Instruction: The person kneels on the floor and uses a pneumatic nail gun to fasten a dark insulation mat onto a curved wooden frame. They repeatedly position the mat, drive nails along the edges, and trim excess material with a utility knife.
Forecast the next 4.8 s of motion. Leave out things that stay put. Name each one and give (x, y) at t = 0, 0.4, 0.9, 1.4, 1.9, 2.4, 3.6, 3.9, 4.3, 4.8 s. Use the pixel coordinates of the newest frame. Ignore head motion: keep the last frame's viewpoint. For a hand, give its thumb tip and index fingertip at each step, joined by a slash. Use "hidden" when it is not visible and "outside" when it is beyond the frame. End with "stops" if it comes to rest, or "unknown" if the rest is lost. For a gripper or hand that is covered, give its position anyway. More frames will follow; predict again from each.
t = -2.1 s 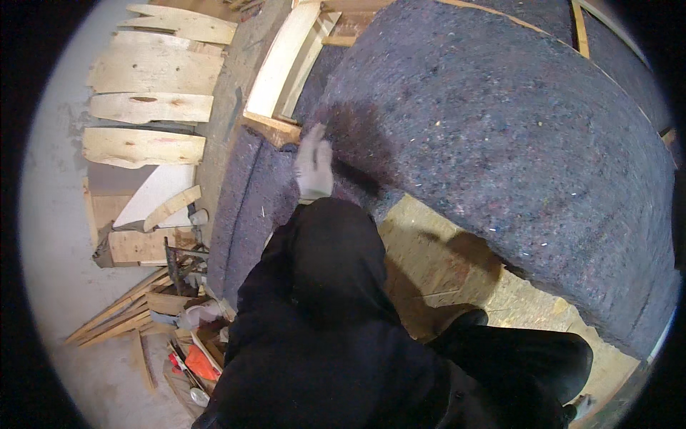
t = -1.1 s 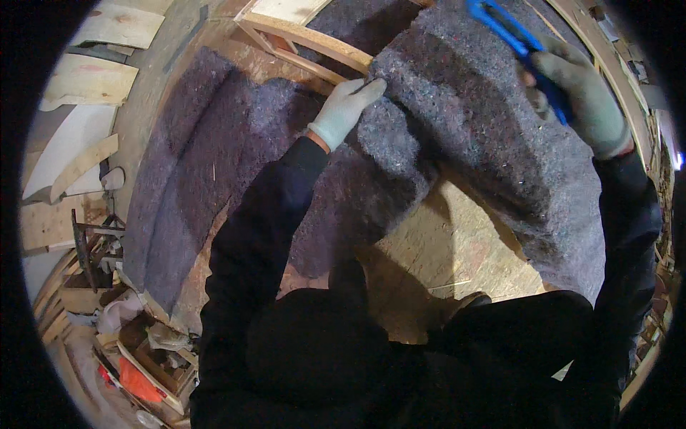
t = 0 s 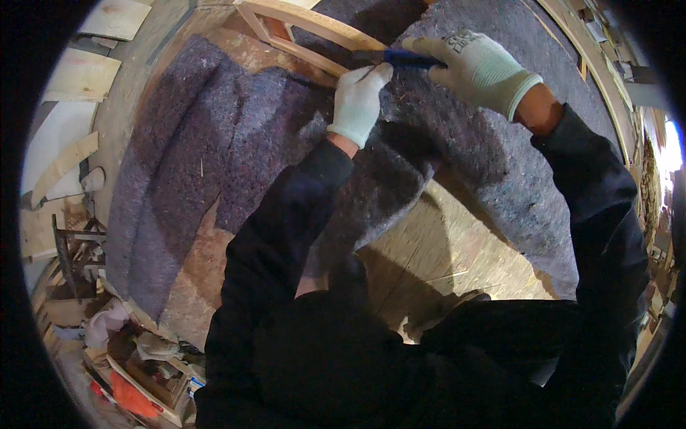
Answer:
blue utility knife: (405, 58) (454, 78) (520, 170) (533, 187) (537, 192) (574, 259) (567, 280) (572, 272) (562, 256) (575, 289)
dark felt offcut strip: hidden hidden (452, 153) (478, 194) (480, 184) (487, 222) (533, 269) (528, 269) (531, 273) (526, 277)
left hand: (385, 67)/(390, 75) (385, 66)/(387, 74) (371, 86)/(372, 90) (464, 169)/(458, 135) (445, 183)/(448, 177) (426, 220)/(434, 207) (546, 263)/(540, 260) (544, 264)/(533, 255) (549, 266)/(544, 258) (521, 281)/(513, 266)
right hand: (440, 68)/(412, 44) (487, 91)/(456, 61) (552, 180)/(532, 158) (558, 205)/(552, 186) (563, 205)/(560, 194) (586, 269)/(586, 262) (571, 295)/(574, 291) (581, 283)/(582, 276) (574, 266)/(576, 264) (583, 298)/(584, 298)

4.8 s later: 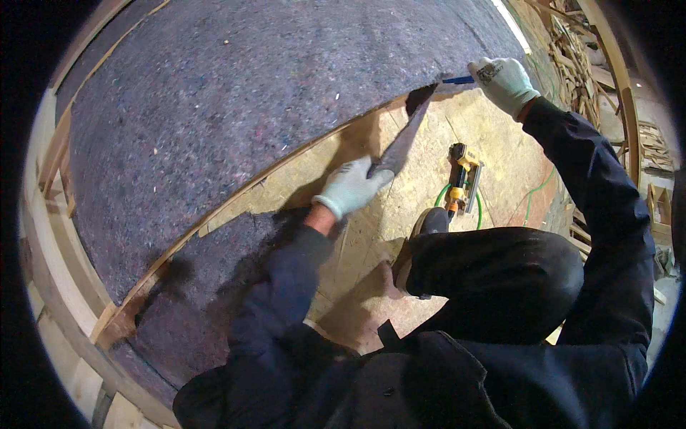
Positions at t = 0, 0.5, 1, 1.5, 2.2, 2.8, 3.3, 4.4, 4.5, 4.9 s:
blue utility knife: (459, 80) (457, 77) (451, 76) (493, 65) (495, 65) (494, 62) (517, 56) (521, 56) (512, 59) (531, 56)
dark felt offcut strip: (394, 156) (415, 133) (419, 127) (428, 135) (433, 129) (435, 131) (451, 133) (456, 140) (456, 142) (462, 152)
left hand: (390, 172)/(373, 163) (446, 103)/(426, 94) (444, 99)/(432, 103) (454, 137)/(433, 131) (473, 86)/(459, 87) (475, 91)/(459, 97) (482, 111)/(461, 107) (496, 89)/(480, 90) (495, 88)/(480, 91) (499, 103)/(484, 107)
right hand: (480, 75)/(481, 73) (473, 69)/(470, 63) (461, 65)/(457, 60) (503, 58)/(502, 55) (497, 60)/(496, 58) (495, 56)/(494, 55) (519, 52)/(519, 51) (520, 52)/(521, 51) (514, 53)/(515, 52) (536, 53)/(535, 53)

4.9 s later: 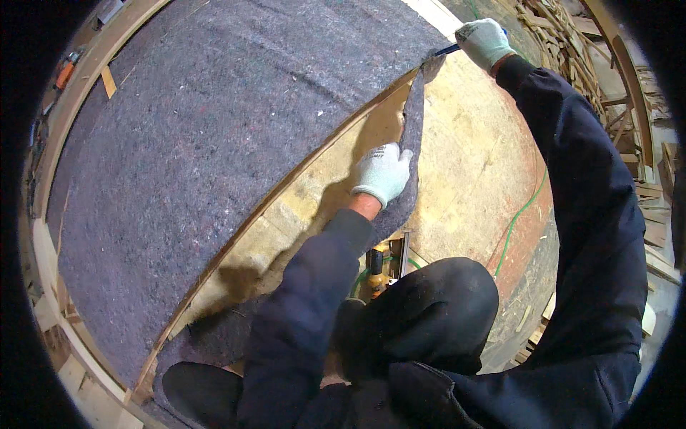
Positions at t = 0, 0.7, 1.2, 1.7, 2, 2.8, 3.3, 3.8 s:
blue utility knife: (448, 50) (460, 45) (519, 58) (480, 201) hidden hidden hidden hidden
dark felt offcut strip: (401, 204) (405, 207) (398, 210) (361, 262) (270, 298) stops
curved wooden frame covered with dark felt: (204, 139) (204, 139) (204, 139) (204, 139) (204, 139) (127, 218) (149, 217) (152, 201)
left hand: (409, 152)/(393, 160) (416, 153)/(399, 161) (395, 174)/(383, 177) (362, 256)/(347, 247) (148, 283)/(144, 270) (119, 367)/(127, 367) (136, 372)/(141, 373) (114, 339)/(124, 329)
right hand: (467, 38)/(467, 38) (473, 35)/(476, 36) (530, 58)/(535, 61) (462, 159)/(466, 150) (338, 166)/(321, 169) (258, 152)/(249, 160) (312, 74)/(306, 84) (402, 160)/(414, 147)

